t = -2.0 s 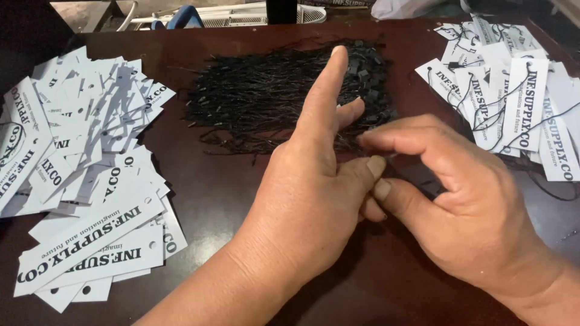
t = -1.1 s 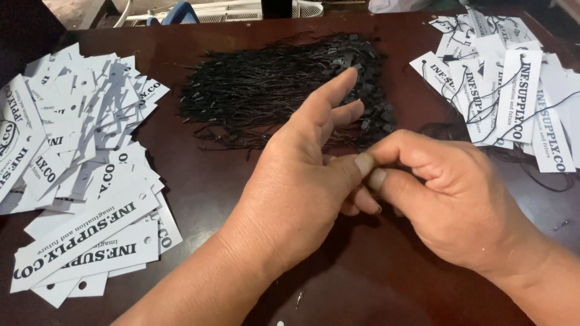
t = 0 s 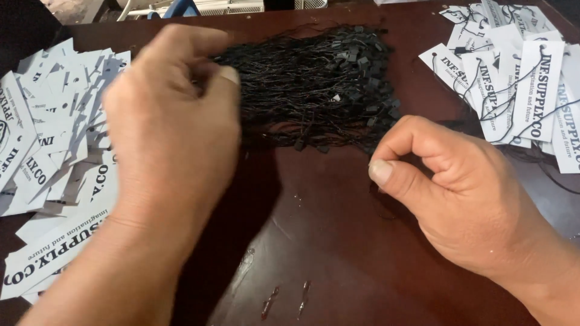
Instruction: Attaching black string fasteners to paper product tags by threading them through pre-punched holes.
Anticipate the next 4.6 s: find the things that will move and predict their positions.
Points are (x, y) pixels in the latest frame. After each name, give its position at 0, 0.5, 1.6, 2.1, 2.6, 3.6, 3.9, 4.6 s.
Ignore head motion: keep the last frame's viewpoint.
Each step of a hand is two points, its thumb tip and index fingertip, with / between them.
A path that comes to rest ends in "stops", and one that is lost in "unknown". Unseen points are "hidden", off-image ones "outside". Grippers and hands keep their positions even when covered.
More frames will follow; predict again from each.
black string fastener: (379, 201) (378, 206) (381, 204) (379, 207) (380, 206) (396, 195) (419, 192) (473, 185)
white printed paper tag: hidden hidden hidden hidden (145, 73) (384, 174) (411, 125) (425, 169)
left hand: (224, 70)/(231, 46) (108, 96)/(68, 94) (89, 97)/(76, 97) (54, 92)/(68, 95) (109, 85)/(116, 84) (344, 102)/(327, 129) (361, 113)/(363, 76) (414, 143)/(449, 134)
right hand: (376, 165)/(388, 178) (374, 171)/(382, 185) (380, 169)/(388, 185) (377, 170)/(386, 184) (377, 169)/(386, 183) (409, 130)/(409, 145) (436, 122)/(439, 137) (475, 123)/(476, 128)

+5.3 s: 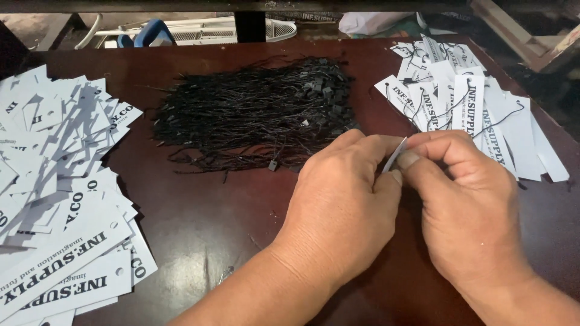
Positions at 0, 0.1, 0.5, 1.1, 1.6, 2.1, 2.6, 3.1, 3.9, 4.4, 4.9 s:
black string fastener: hidden hidden hidden hidden hidden hidden hidden (388, 163) (422, 154) (407, 155) (413, 123)
white printed paper tag: (391, 163) (393, 164) (386, 200) (388, 200) (399, 211) (400, 227) (394, 228) (390, 226) (379, 248) (377, 222) (377, 198)
left hand: (389, 174)/(406, 152) (403, 171)/(409, 149) (383, 160)/(407, 157) (378, 160)/(404, 160) (392, 169)/(402, 164) (392, 153)/(385, 179) (387, 151)/(373, 175) (379, 136)/(373, 160) (399, 197)/(408, 184) (382, 151)/(378, 168) (353, 126)/(356, 154)
right hand: (409, 160)/(401, 165) (411, 158)/(403, 154) (406, 156)/(399, 162) (410, 154)/(403, 151) (409, 160)/(400, 163) (401, 163)/(397, 170) (396, 163)/(379, 165) (376, 172)/(384, 151) (442, 124)/(444, 129) (490, 135)/(488, 98) (379, 205)/(399, 211)

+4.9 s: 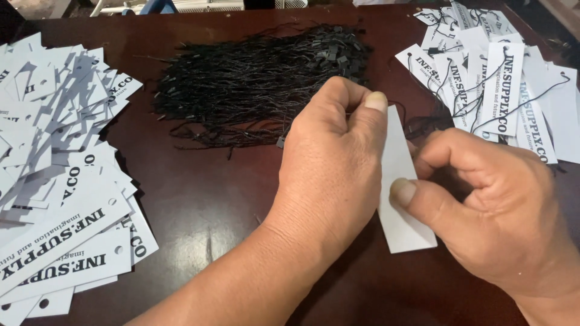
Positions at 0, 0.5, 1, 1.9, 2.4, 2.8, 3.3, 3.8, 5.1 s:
black string fastener: (445, 94) (449, 67) (491, 46) (532, 67) (540, 59) (545, 61) stops
white printed paper tag: (401, 179) (480, 110) (516, 84) (554, 85) (555, 85) (557, 92) stops
left hand: (376, 97)/(377, 129) (362, 115)/(378, 138) (415, 154)/(401, 180) (406, 155)/(398, 176) (410, 152)/(404, 174) (339, 60)/(344, 78) (291, 110)/(297, 122) (301, 120)/(303, 139) (344, 122)/(344, 124)
right hand: (399, 187)/(422, 194) (504, 115)/(509, 124) (513, 116)/(530, 97) (534, 129)/(537, 105) (545, 122)/(554, 97) (503, 135)/(493, 117) (380, 142)/(365, 126) (377, 145)/(368, 130) (434, 110)/(426, 105)

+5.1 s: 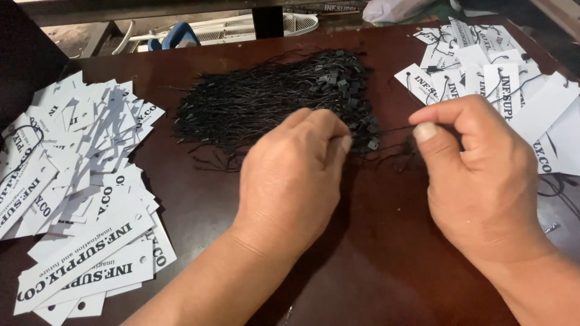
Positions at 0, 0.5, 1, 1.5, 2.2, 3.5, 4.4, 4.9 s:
black string fastener: (385, 131) (387, 121) (386, 125) (380, 138) (392, 177) (371, 183) (362, 194) (360, 190)
left hand: (341, 141)/(341, 143) (291, 133)/(297, 127) (248, 111)/(258, 106) (241, 117)/(251, 111) (390, 188)/(405, 127) (356, 184)/(370, 104) (73, 136)/(49, 114) (103, 141)/(85, 141)
right hand: (427, 128)/(420, 124) (446, 121)/(441, 115) (434, 121)/(419, 119) (408, 140)/(401, 132) (411, 151)/(403, 153) (375, 182)/(370, 168) (434, 131)/(432, 140) (423, 134)/(423, 141)

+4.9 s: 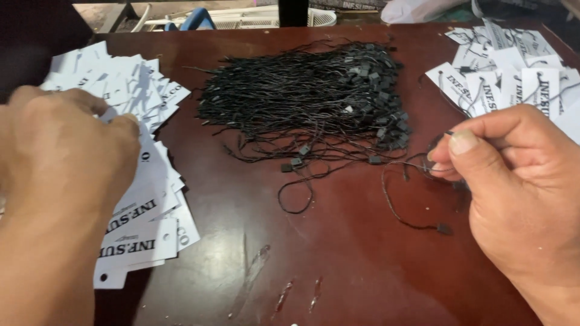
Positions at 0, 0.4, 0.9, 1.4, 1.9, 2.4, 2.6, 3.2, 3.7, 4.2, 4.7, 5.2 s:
black string fastener: (384, 186) (386, 181) (389, 180) (385, 182) (387, 181) (383, 180) (384, 180) (384, 179) (383, 179) (382, 180) (436, 148) (442, 139)
white printed paper tag: hidden hidden hidden hidden hidden hidden hidden (183, 91) (197, 134) (277, 117) (408, 180) (414, 197)
white printed paper tag: hidden hidden hidden hidden hidden hidden hidden hidden (232, 188) (228, 189) (228, 189) (217, 182)
left hand: (126, 118)/(108, 117) (129, 105)/(110, 104) (133, 105)/(106, 83) (81, 106)/(45, 86) (112, 106)/(75, 89) (134, 114)/(98, 103) (119, 97)/(108, 105) (160, 103)/(179, 78) (162, 103)/(199, 86) (236, 152)/(228, 164) (378, 228)/(363, 235) (319, 256)/(283, 209)
right hand: (458, 132)/(456, 140) (463, 133)/(460, 136) (462, 135)/(457, 134) (462, 128)/(459, 133) (462, 132)/(460, 130) (457, 134)/(455, 136) (455, 134)/(453, 138) (452, 134)/(451, 139) (450, 134)/(446, 143) (439, 140)/(441, 149) (442, 149)/(441, 149) (448, 139)/(453, 140)

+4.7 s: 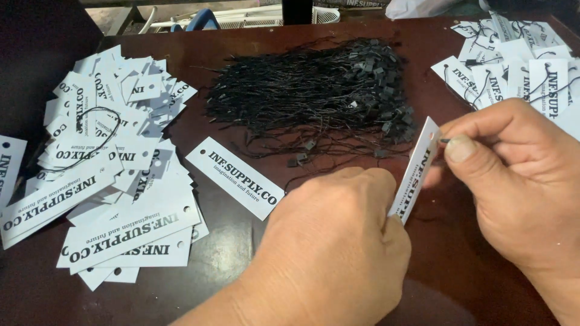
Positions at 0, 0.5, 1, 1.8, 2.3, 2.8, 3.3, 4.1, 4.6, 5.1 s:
black string fastener: (442, 140) (448, 132) (456, 125) (466, 119) (465, 120) (440, 130) (437, 135) (441, 134) (440, 133) (446, 124)
white printed paper tag: (414, 172) (421, 190) (425, 183) (428, 177) (432, 155) (427, 171) (418, 169) (430, 161) (428, 171) (435, 169)
white printed paper tag: (235, 178) (226, 176) (192, 183) (198, 182) stops
looped black string fastener: (297, 178) (297, 178) (269, 183) (281, 186) stops
left hand: (384, 220)/(369, 228) (326, 249)/(290, 203) (284, 258)/(255, 203) (432, 293)/(390, 187) (449, 158)/(428, 143) (438, 217)/(390, 195) (411, 194)/(388, 193) (446, 179)/(410, 164) (428, 163)/(405, 137) (416, 157)/(404, 108)
right hand: (448, 141)/(447, 141) (454, 131)/(459, 132) (461, 126)/(466, 128) (469, 118)/(476, 123) (469, 124)/(472, 129) (456, 142)/(435, 149) (460, 141)/(443, 153) (462, 142)/(443, 157) (462, 140)/(445, 157) (461, 126)/(466, 140)

